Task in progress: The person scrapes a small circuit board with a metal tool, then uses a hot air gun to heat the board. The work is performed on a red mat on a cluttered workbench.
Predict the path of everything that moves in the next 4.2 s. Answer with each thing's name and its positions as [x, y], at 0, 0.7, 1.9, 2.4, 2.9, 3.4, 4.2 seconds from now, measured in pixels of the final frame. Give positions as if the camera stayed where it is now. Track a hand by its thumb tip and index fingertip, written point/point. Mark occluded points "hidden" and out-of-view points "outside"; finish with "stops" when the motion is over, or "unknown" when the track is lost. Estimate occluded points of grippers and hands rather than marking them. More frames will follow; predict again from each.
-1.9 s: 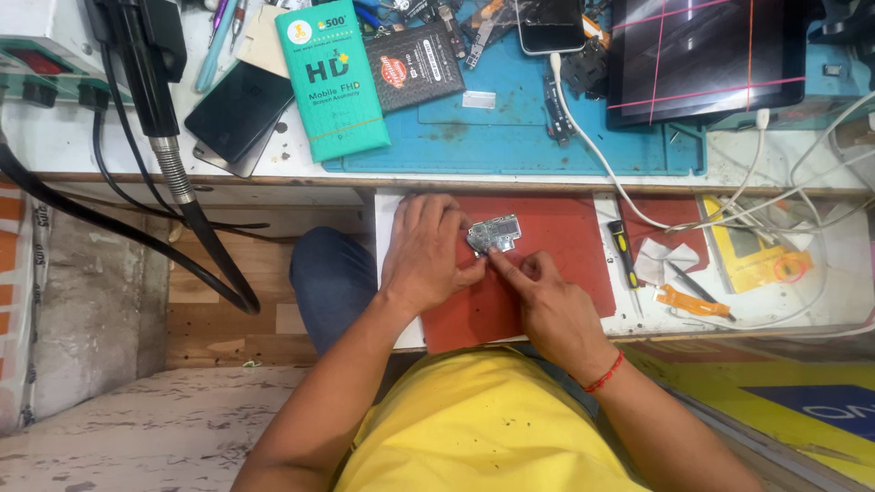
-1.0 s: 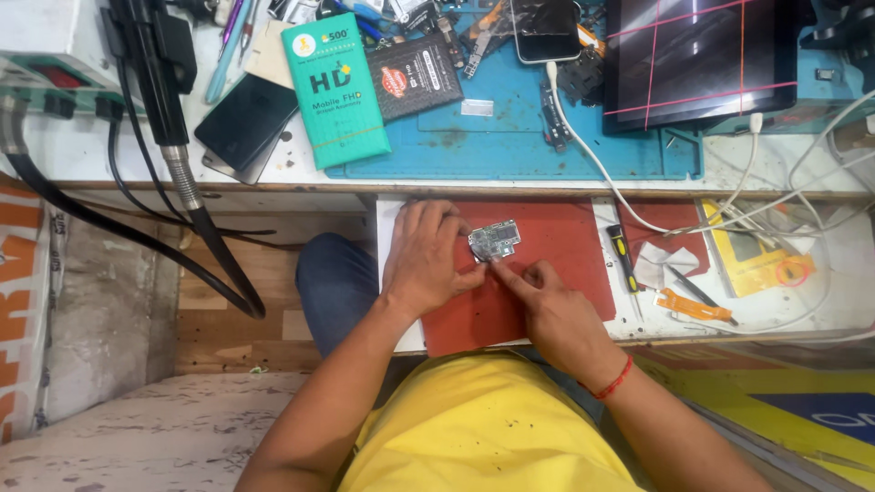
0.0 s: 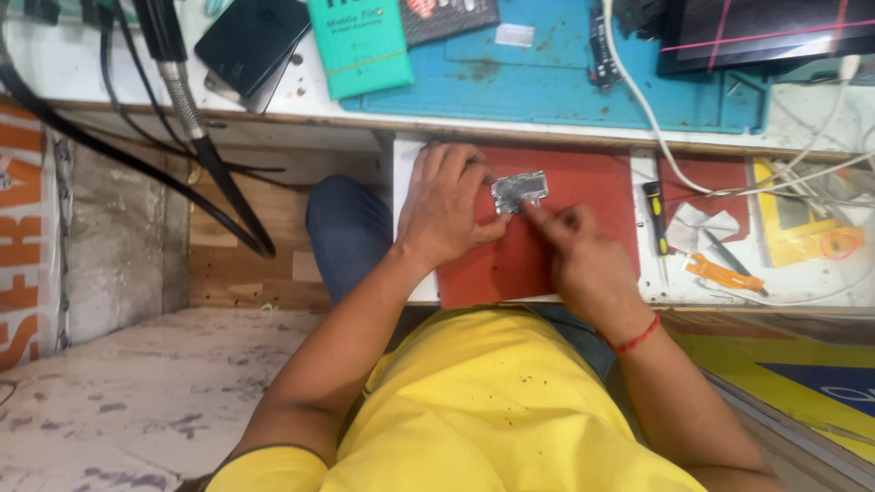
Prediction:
small metal scraping tool: [525, 206] [534, 200] [538, 183] [534, 200] [509, 214] [515, 214] [542, 178]
right hand: [565, 246]/[529, 204] [566, 239]/[535, 196] [564, 243]/[545, 196] [569, 245]/[539, 201] [557, 255]/[520, 210] [559, 258]/[522, 219] [574, 227]/[550, 186]

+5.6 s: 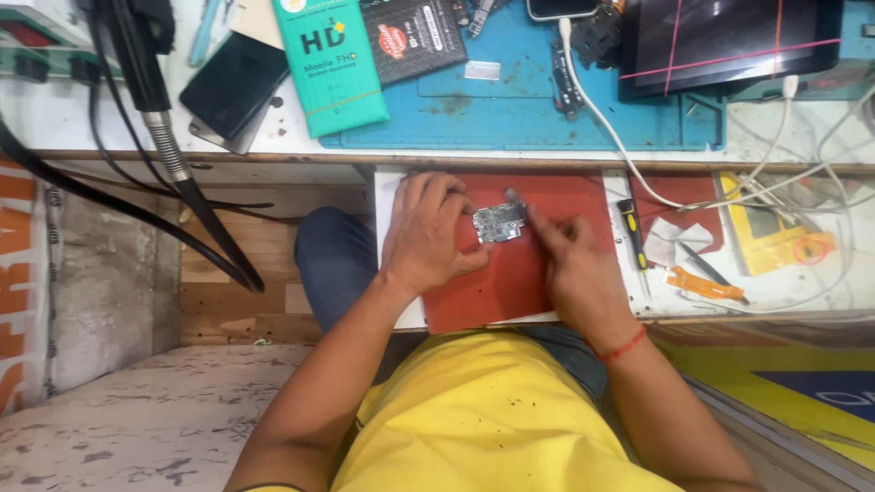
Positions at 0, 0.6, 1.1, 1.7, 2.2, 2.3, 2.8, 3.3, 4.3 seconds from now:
small metal scraping tool: [522, 205] [491, 238] [497, 241] [519, 210] [512, 235] [508, 243] [506, 234] [523, 221] [522, 200]
right hand: [557, 255]/[532, 214] [537, 277]/[498, 236] [537, 279]/[504, 243] [553, 266]/[525, 221] [552, 281]/[520, 237] [551, 289]/[515, 244] [549, 276]/[512, 233] [555, 263]/[528, 224] [553, 254]/[531, 212]

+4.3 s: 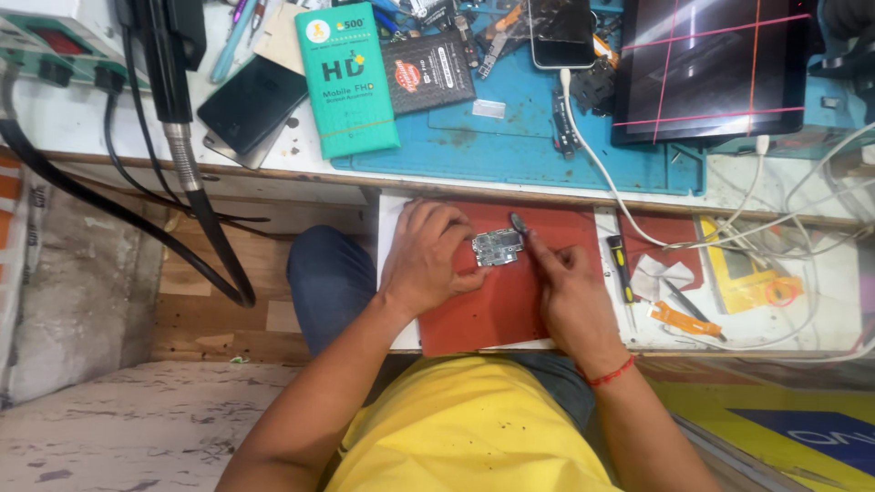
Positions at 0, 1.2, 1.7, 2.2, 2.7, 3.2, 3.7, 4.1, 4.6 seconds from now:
small metal scraping tool: [522, 228] [526, 230] [523, 231] [513, 251] [501, 260] stops
right hand: [551, 281]/[531, 241] [551, 284]/[532, 243] [547, 283]/[527, 241] [544, 298]/[517, 254] [542, 306]/[510, 262] [537, 300]/[506, 258] [541, 297]/[508, 258] [537, 304]/[507, 264] [543, 304]/[510, 257]

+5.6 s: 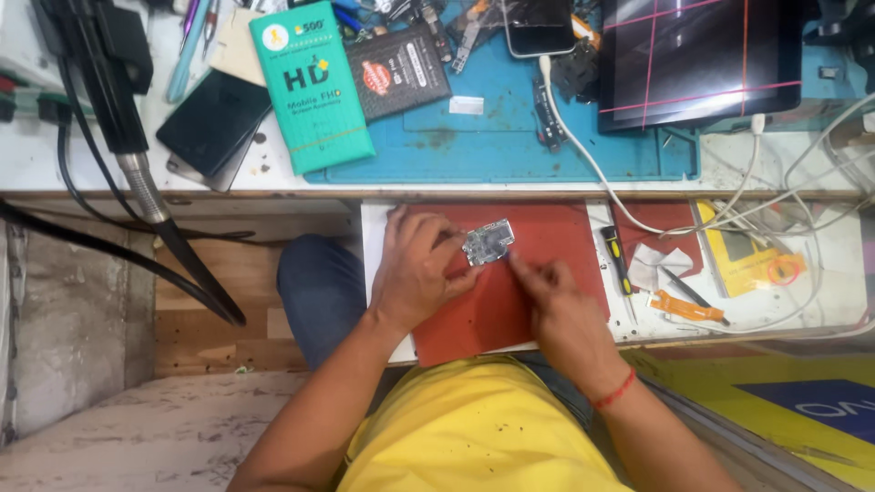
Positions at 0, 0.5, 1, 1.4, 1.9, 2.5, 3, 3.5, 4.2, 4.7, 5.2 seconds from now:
small metal scraping tool: [506, 254] [500, 240] [513, 223] [493, 258] [505, 243] [492, 253] [483, 259] [483, 258] [492, 252] [507, 244] [512, 253]
right hand: [538, 288]/[506, 242] [539, 277]/[507, 241] [545, 271]/[524, 233] [533, 295]/[500, 258] [541, 286]/[508, 246] [531, 291]/[496, 253] [530, 292]/[492, 255] [530, 298]/[491, 258] [536, 296]/[501, 252] [548, 286]/[515, 246] [539, 288]/[508, 240]

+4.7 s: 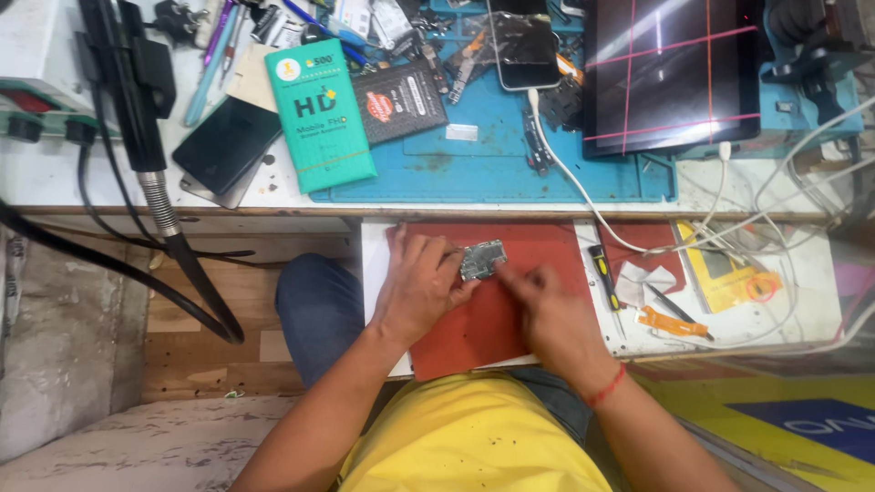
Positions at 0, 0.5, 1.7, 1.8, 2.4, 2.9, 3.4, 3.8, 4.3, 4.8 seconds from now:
small metal scraping tool: [495, 265] [500, 274] [491, 268] [493, 260] [490, 273] [497, 262] [496, 256] [474, 277] stops
right hand: [534, 306]/[502, 267] [526, 308]/[496, 261] [524, 307]/[496, 269] [525, 303]/[499, 264] [525, 309]/[492, 271] [523, 300]/[497, 262] [522, 296]/[499, 261] [516, 312]/[482, 274] stops

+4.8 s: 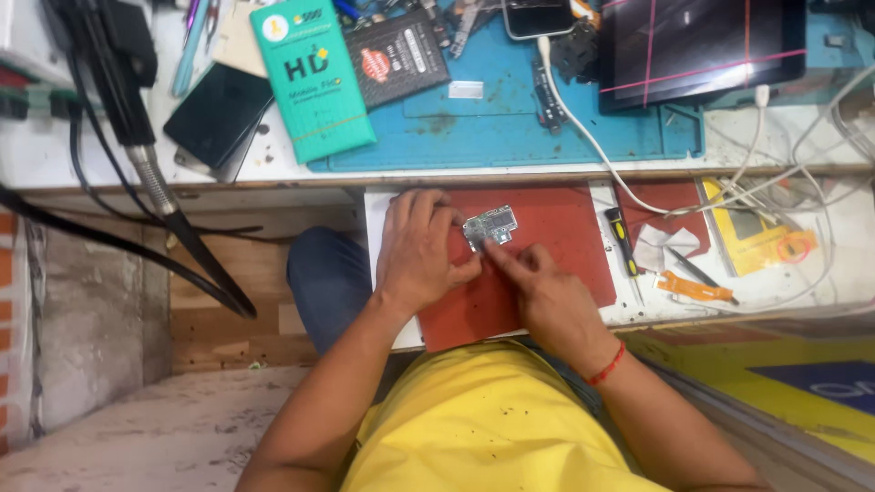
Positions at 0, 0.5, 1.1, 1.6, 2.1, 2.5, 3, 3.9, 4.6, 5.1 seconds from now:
small metal scraping tool: [484, 241] [496, 236] [500, 226] [496, 235] [489, 242] [502, 209] [502, 214] [506, 230] [495, 241] [500, 236]
right hand: [529, 282]/[492, 242] [533, 271]/[498, 232] [536, 267]/[506, 230] [534, 272]/[502, 234] [528, 274]/[491, 238] [537, 255]/[508, 216] [537, 259]/[509, 222] [541, 271]/[509, 233] [532, 276]/[497, 241] [535, 278]/[503, 237]

